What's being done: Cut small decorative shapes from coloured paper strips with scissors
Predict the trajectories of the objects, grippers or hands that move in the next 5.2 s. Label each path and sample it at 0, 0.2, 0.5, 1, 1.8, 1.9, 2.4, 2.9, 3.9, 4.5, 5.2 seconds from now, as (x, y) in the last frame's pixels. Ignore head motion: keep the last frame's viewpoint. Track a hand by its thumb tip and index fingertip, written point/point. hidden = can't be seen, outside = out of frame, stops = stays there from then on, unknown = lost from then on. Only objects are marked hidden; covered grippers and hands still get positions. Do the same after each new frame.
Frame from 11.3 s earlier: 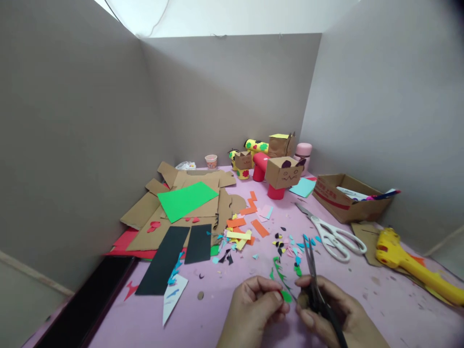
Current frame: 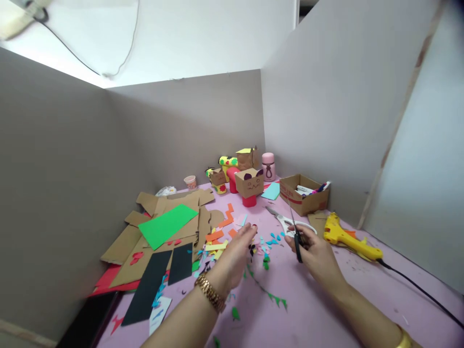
black-handled scissors: (297, 239) (298, 241) (295, 248) (292, 255) (291, 261) (290, 259) (291, 260) (289, 258) (294, 244) (294, 249) (294, 248)
green paper leaf: (236, 313) (236, 313) (236, 313) (236, 313) (237, 326) (238, 331) (234, 332) (234, 332) (234, 332) hidden hidden
bunch of green paper leaves: (216, 341) (216, 341) (216, 341) outside outside outside outside outside outside outside hidden
left hand: (256, 226)/(256, 225) (233, 266)/(239, 263) outside outside/(228, 345) (233, 322)/(244, 324) (238, 332)/(247, 333) outside outside (255, 257)/(258, 258) (217, 341)/(228, 343) outside
right hand: (284, 236)/(287, 231) (286, 238)/(288, 232) (283, 248)/(285, 239) (282, 255)/(283, 247) (280, 261)/(282, 250) (281, 261)/(283, 249) (282, 261)/(283, 248) (281, 261)/(282, 251) (288, 245)/(287, 237) (287, 250)/(286, 241) (286, 250)/(286, 240)

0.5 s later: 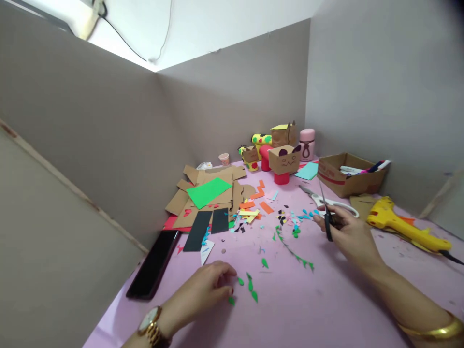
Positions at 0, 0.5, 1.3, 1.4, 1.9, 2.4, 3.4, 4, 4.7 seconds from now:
black-handled scissors: (327, 218) (322, 224) (320, 228) (320, 227) (321, 228) (318, 227) (326, 216) (325, 220) (325, 219)
left hand: (229, 291)/(240, 280) (245, 285)/(256, 275) (261, 262)/(270, 265) (265, 269)/(271, 272) (236, 301)/(240, 287) (265, 309)/(257, 279) (283, 221)/(286, 223) (248, 270)/(256, 274) (243, 292)/(254, 287)
right hand: (314, 216)/(316, 211) (311, 222)/(313, 217) (309, 226)/(312, 220) (310, 226)/(312, 219) (310, 227)/(313, 218) (310, 228)/(311, 221) (319, 215)/(319, 209) (318, 219)/(317, 213) (317, 219)/(317, 212)

